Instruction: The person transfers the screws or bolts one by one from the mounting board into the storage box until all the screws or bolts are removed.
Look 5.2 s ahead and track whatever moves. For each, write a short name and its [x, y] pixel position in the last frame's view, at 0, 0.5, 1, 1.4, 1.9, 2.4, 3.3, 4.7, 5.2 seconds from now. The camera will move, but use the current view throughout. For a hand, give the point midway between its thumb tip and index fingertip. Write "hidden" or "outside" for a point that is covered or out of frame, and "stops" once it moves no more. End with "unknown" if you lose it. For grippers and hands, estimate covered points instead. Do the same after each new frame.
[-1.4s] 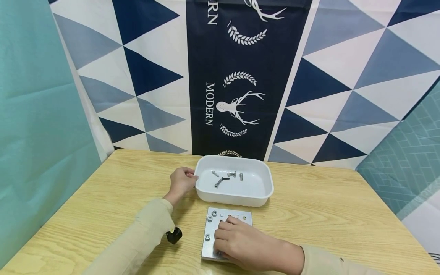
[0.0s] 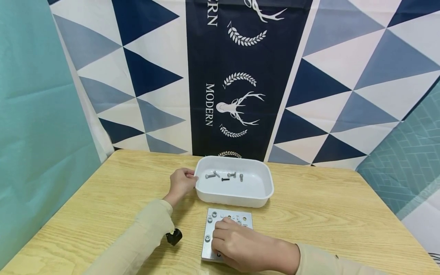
small silver bolt: [219, 254] [219, 249] [222, 237] [224, 223] [228, 210] [231, 192] [234, 172] [227, 182] [227, 182]
right hand: [225, 252] [225, 247] [228, 235] [230, 221] [233, 207] [237, 190] [238, 167] [234, 173] [230, 200]

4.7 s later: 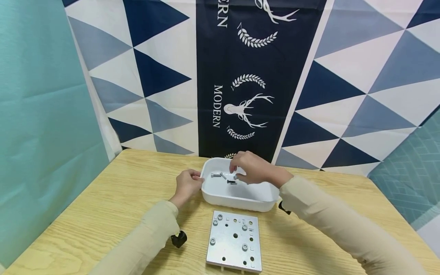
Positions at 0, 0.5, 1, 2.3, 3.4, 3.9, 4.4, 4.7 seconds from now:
large silver socket-head bolt: [220, 217] [220, 217] [220, 217] hidden [221, 214] [223, 213] [228, 206] [232, 198]
right hand: [241, 176] [236, 204] [227, 216] [226, 220] [227, 217] [229, 212] [234, 206] [238, 199]

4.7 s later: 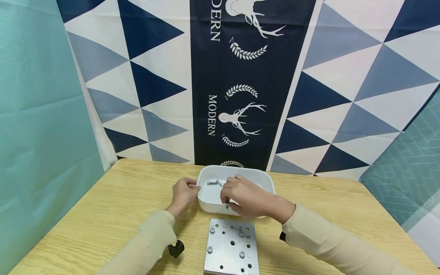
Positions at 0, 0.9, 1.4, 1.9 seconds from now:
large silver socket-head bolt: [228, 204] [238, 189] [238, 181] [233, 189]
right hand: [233, 205] [244, 189] [244, 179] unknown

